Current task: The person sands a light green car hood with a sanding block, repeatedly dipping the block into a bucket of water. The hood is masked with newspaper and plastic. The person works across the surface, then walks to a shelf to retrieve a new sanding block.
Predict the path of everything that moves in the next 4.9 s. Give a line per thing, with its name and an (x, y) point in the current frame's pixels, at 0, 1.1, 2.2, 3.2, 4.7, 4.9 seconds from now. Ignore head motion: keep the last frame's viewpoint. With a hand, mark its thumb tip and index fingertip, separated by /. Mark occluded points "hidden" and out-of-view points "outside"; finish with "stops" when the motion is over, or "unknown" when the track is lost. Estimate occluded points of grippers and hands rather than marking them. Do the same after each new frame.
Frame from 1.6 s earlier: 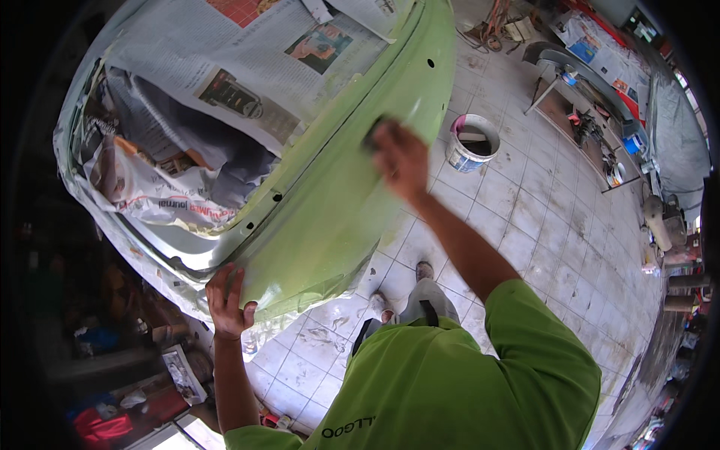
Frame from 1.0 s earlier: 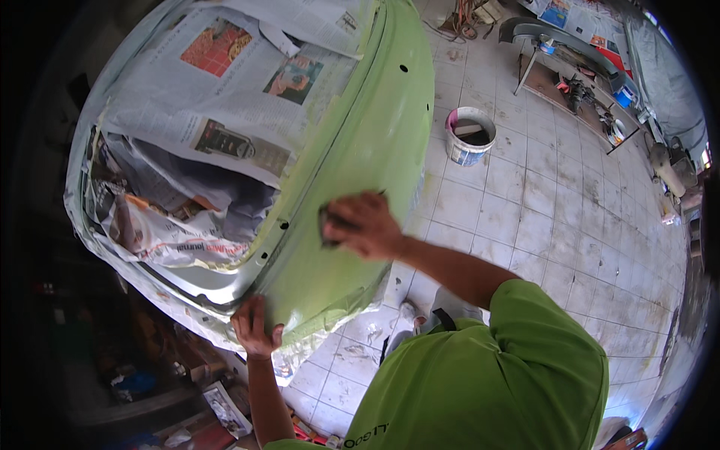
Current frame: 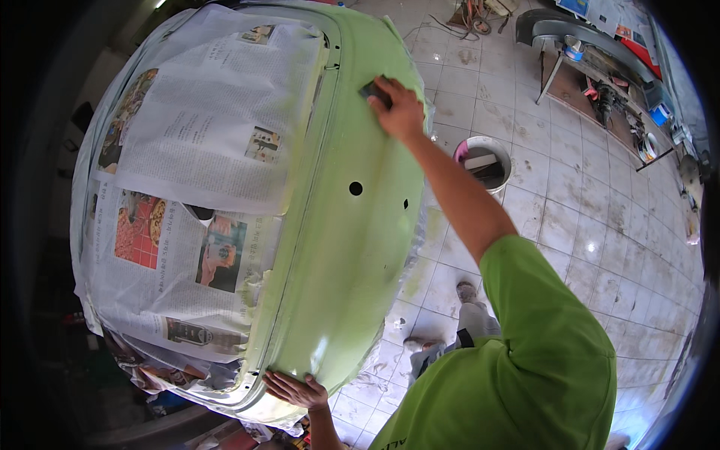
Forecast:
dark sandpaper sheet: (376, 93) (350, 118) (372, 95) hidden (412, 101) (496, 86)
left hand: (308, 379)/(274, 375) (313, 374)/(278, 377) (371, 166)/(327, 151) (379, 103)/(334, 82) (357, 243)/(313, 253) (388, 153)/(345, 148)
right hand: (367, 112)/(371, 91) (361, 134)/(349, 109) (370, 111)/(359, 87) (475, 166)/(468, 157) (421, 117)/(406, 92) (491, 98)/(489, 76)

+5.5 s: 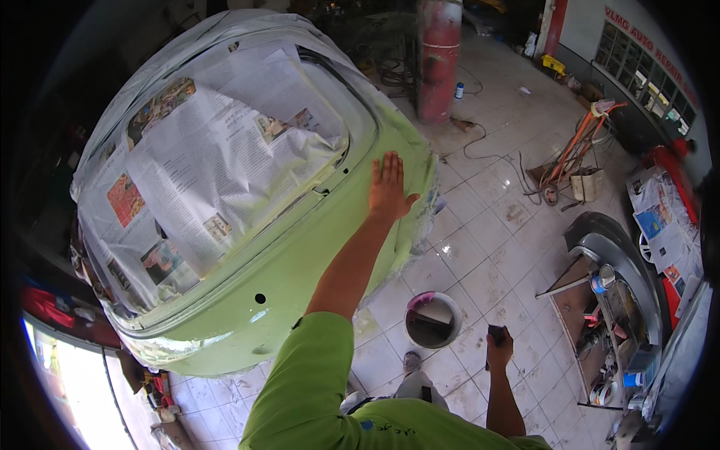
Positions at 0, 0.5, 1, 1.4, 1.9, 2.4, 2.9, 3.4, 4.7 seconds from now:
dark sandpaper sheet: (496, 336) (368, 210) (386, 171) (376, 178) (366, 186) (368, 188) (376, 179) (389, 158) (329, 208)
left hand: (413, 193)/(396, 159) (276, 303)/(259, 270) (261, 316)/(246, 286) (256, 319)/(242, 292) stops
right hand: (488, 336)/(505, 326) (362, 224)/(373, 198) (376, 187)/(386, 166) (367, 196)/(372, 173) (364, 201)/(366, 177) (369, 198)/(372, 174) (376, 187)/(378, 162) (385, 170)/(390, 145) (342, 207)/(350, 184)

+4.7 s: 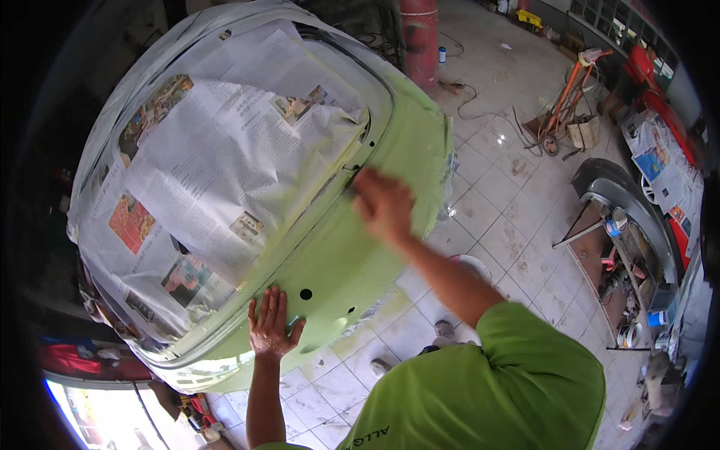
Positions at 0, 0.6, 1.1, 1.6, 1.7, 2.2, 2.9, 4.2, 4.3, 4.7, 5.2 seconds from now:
dark sandpaper sheet: (358, 183) (343, 203) (400, 147) (405, 141) (389, 155) (397, 148) (393, 147) (400, 133) (354, 211) (404, 263) (485, 272)
left hand: (302, 318)/(282, 293) (265, 340)/(249, 319) (268, 335)/(254, 318) (267, 329)/(252, 311) (266, 332)/(250, 316) (268, 333)/(253, 317) (310, 299)/(291, 270) (307, 301)/(283, 269) (305, 296)/(283, 266) (401, 294)/(378, 272) (477, 287)/(467, 266)
right hand: (371, 180)/(376, 155) (341, 220)/(344, 193) (392, 153)/(405, 132) (400, 148)/(406, 125) (377, 170)/(384, 145) (390, 160)/(395, 134) (387, 152)/(394, 133) (392, 142)/(400, 122) (347, 231)/(349, 206) (417, 238)/(396, 247) (491, 262)/(495, 255)

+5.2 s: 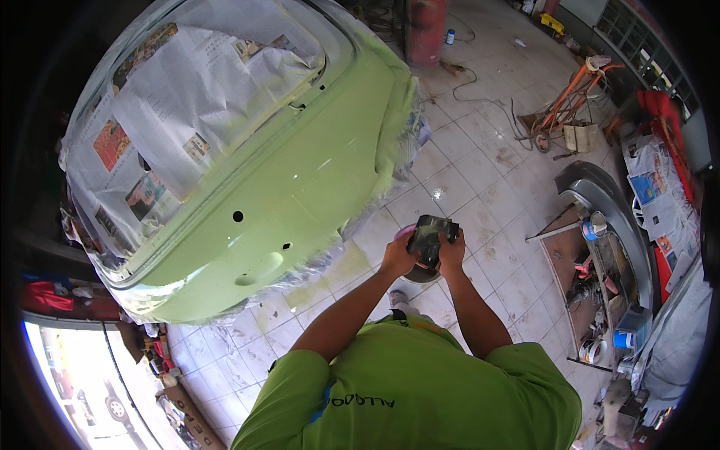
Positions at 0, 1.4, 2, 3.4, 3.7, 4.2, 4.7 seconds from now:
dark sandpaper sheet: (431, 240) (288, 160) (174, 261) (240, 196) (153, 260) (294, 159) (290, 157)
left hand: (418, 252)/(412, 229) (282, 388)/(275, 391) (292, 374)/(292, 372) (319, 419)/(322, 419) (290, 391)/(290, 388) (232, 337)/(231, 332) (202, 227)/(202, 224)
right hand: (439, 231)/(445, 225) (286, 172)/(265, 161) (173, 278)/(157, 264) (242, 205)/(223, 203) (146, 287)/(145, 280) (286, 182)/(265, 173) (269, 196)/(258, 185)

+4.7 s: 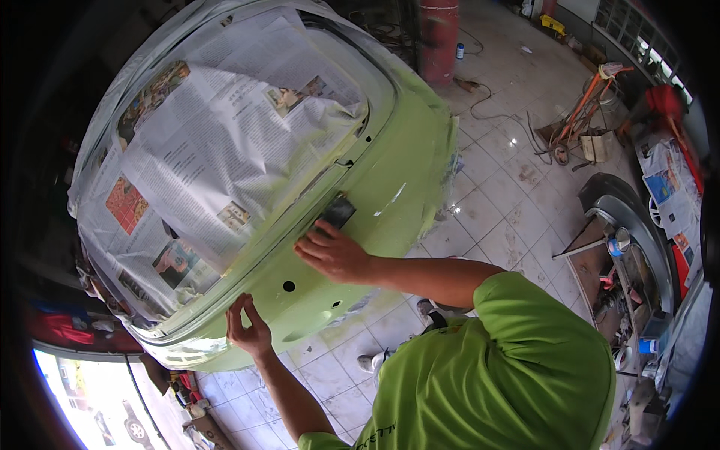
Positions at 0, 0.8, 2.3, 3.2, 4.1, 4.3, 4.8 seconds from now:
dark sandpaper sheet: (333, 217) (417, 119) (442, 94) (300, 252) (233, 307) (181, 344) (261, 289)
left hand: (244, 300)/(244, 296) (259, 283)/(249, 272) (257, 280)/(250, 270) (292, 273)/(294, 251) (236, 317)/(233, 307) (182, 353)/(179, 345) (253, 306)/(253, 295)
right hand: (315, 261)/(302, 250) (406, 152)/(389, 141) (419, 105)/(413, 97) (339, 228)/(337, 210) (337, 187)/(345, 166) (323, 195)/(330, 175) (378, 194)/(386, 179)

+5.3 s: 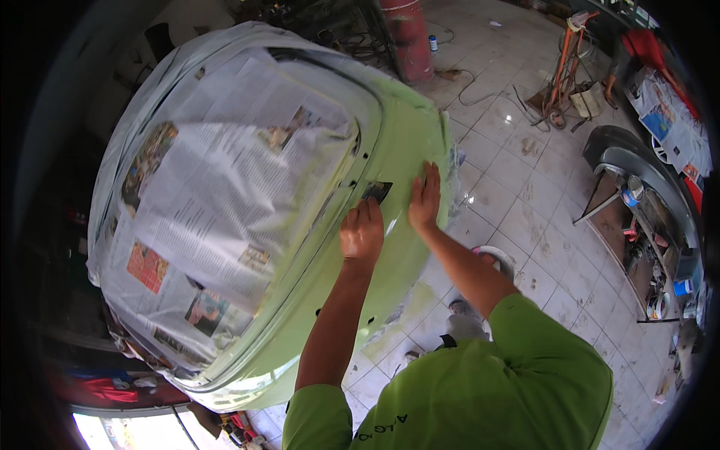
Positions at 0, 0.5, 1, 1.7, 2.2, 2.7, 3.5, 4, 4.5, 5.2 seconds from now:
dark sandpaper sheet: (376, 193) (399, 112) (393, 137) (383, 163) (385, 181) (388, 165) (247, 374) (325, 297) (276, 344) (395, 94)
left hand: (369, 212)/(369, 200) (391, 133)/(393, 125) (385, 157)/(388, 142) (372, 184)/(378, 164) (374, 205)/(376, 187) (386, 186)/(385, 178) (241, 381)/(240, 375) (319, 311)/(319, 302) (266, 350)/(268, 348) (389, 106)/(388, 108)
right hand: (417, 179)/(427, 163) (413, 191)/(421, 173) (412, 192)/(419, 174) (411, 196)/(418, 177) (423, 184)/(429, 166) (419, 183)/(425, 167) (399, 206)/(408, 190) (439, 215)/(443, 200) (516, 396)/(521, 390) (519, 360)/(516, 361)

